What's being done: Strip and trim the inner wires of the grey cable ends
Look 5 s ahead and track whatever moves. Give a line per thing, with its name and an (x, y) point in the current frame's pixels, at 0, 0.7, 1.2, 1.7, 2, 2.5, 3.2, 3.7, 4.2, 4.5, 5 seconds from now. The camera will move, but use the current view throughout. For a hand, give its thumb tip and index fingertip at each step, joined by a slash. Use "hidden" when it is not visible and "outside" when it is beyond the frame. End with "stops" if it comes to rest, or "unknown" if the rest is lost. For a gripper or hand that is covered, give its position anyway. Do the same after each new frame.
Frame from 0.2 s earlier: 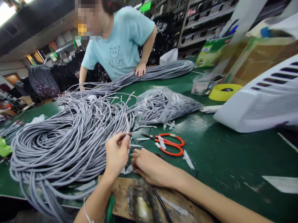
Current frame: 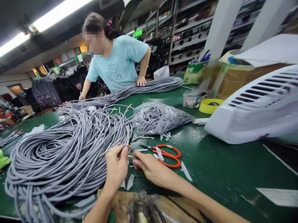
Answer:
short grey cable piece: (127, 147) (141, 151) (133, 149) (134, 150) (133, 148) (136, 151) (134, 149) (127, 145) (133, 147) (133, 150) (126, 149)
left hand: (129, 147)/(134, 148) (138, 154)/(145, 150) (133, 152)/(137, 145) (132, 151)/(137, 151) (132, 151)/(136, 150) (134, 154)/(139, 152) (131, 150)/(139, 153) (124, 144)/(132, 148) (132, 149)/(139, 157) (131, 151)/(137, 151) (126, 152)/(133, 157)
right hand: (135, 160)/(136, 166) (146, 138)/(144, 146) (138, 150)/(139, 162) (139, 152)/(135, 158) (142, 150)/(137, 154) (139, 150)/(138, 159) (137, 152)/(134, 156) (137, 150)/(136, 158) (137, 147)/(136, 155) (138, 151)/(135, 156) (134, 171)/(131, 177)

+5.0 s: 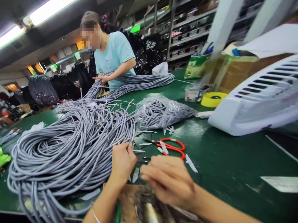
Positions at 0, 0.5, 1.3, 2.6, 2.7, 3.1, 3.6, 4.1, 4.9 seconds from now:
short grey cable piece: (131, 142) (138, 140) (135, 140) (131, 136) (130, 136) (138, 140) stops
left hand: (132, 145)/(139, 150) (141, 138)/(146, 144) (137, 138)/(143, 142) unknown
right hand: (145, 163)/(141, 169) (147, 140)/(144, 146) (148, 140)/(145, 145) (146, 163)/(142, 171) (146, 151)/(142, 158) (145, 140)/(141, 148) (150, 140)/(147, 150) (148, 141)/(145, 150) (146, 162)/(150, 169)

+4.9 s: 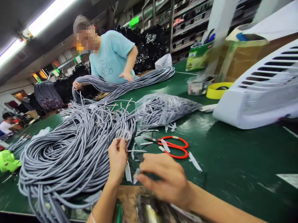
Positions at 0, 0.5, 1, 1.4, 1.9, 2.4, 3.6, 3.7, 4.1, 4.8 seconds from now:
short grey cable piece: (132, 143) (133, 143) (129, 151) (131, 151) (138, 151) (138, 148) (129, 145) (129, 145) (136, 143) (134, 144)
thin metal pick: hidden (151, 145) (147, 153) (145, 150) (152, 138) hidden (155, 161) (168, 185) (161, 166) (152, 143)
right hand: (137, 166)/(143, 172) (136, 143)/(135, 146) (133, 149)/(133, 152) (135, 145)/(136, 150) (141, 135)/(142, 142) (143, 129)/(150, 138) (141, 153)/(134, 156) (141, 165)/(133, 166) (137, 141)/(136, 142) (140, 140)/(141, 143)

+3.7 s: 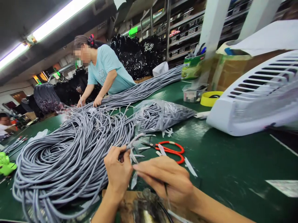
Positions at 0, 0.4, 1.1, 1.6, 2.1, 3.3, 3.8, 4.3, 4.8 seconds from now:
short grey cable piece: (128, 147) (135, 146) (133, 147) (133, 153) (134, 150) (127, 150) (137, 154) (128, 151) (131, 150)
thin metal pick: (165, 188) (159, 170) (151, 147) (156, 140) (153, 140) (155, 141) (159, 144) hidden hidden
left hand: (127, 149)/(130, 148) (136, 149)/(139, 153) (138, 146)/(136, 150) (135, 148)/(138, 149) (140, 153)/(140, 149) (118, 139)/(118, 146) (138, 148)/(138, 159) (115, 137)/(122, 148) (131, 152)/(132, 151)
right hand: (140, 167)/(132, 169) (136, 144)/(135, 145) (139, 143)/(140, 146) (142, 136)/(145, 142) (138, 138)/(146, 145) (144, 136)/(147, 143) (138, 141)/(139, 143) (143, 142)/(143, 146) (150, 140)/(150, 141)

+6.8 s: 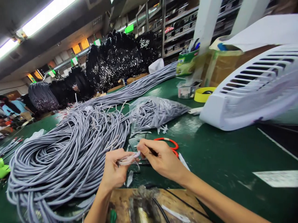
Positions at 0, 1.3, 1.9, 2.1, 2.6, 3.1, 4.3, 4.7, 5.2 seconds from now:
short grey cable piece: (128, 160) (118, 151) (137, 162) (122, 152) (123, 148) (116, 146) (130, 155) (126, 147) (122, 144)
black thread snips: (143, 163) (143, 163) (143, 163) (143, 163) (143, 163) (143, 163) (143, 163) (139, 162) (135, 162)
left hand: (134, 156)/(142, 162) (123, 145)/(129, 146) (133, 155)/(139, 155) (127, 147)/(134, 154) (123, 146)/(129, 150) (122, 145)/(124, 144) (136, 159)/(139, 159) (123, 149)/(126, 147) (124, 147)/(124, 144)
right hand: (134, 144)/(147, 158) (131, 150)/(135, 164) (163, 125)/(163, 140) (138, 143)/(138, 145) (133, 148)/(134, 155) (136, 147)/(138, 155) (133, 146)/(134, 157) (132, 159)/(129, 167) (141, 160)/(137, 163)

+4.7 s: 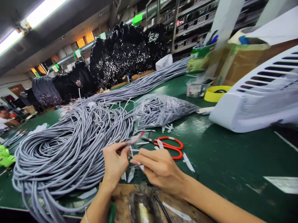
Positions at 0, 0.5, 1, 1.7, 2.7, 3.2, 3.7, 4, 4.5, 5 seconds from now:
short grey cable piece: (129, 144) (124, 140) (126, 142) (130, 144) (128, 152) (129, 142) (124, 149) (129, 145) (122, 146) (125, 143)
red-handled scissors: (165, 146) (165, 146) (165, 146) (165, 146) (165, 146) (165, 146) (165, 146) (165, 146) (161, 148) (156, 148)
black thread snips: (141, 159) (138, 158) (137, 143) (144, 147) (154, 145) (146, 146) (147, 145) (146, 138) (148, 160) (148, 160)
left hand: (126, 145)/(129, 144) (127, 143)/(127, 140) (130, 143)/(131, 143) (132, 145)/(134, 145) (122, 136)/(124, 146) (134, 143)/(136, 139) (125, 138)/(127, 145) (136, 146)/(129, 145) (132, 144)/(124, 141) (126, 141)/(130, 150)
right hand: (136, 156)/(132, 163) (143, 157)/(139, 159) (135, 141)/(136, 140) (136, 141)/(136, 149) (137, 141)/(146, 153) (135, 142)/(141, 154) (135, 144)/(136, 153) (135, 141)/(139, 152) (159, 143)/(160, 146) (138, 141)/(148, 143)

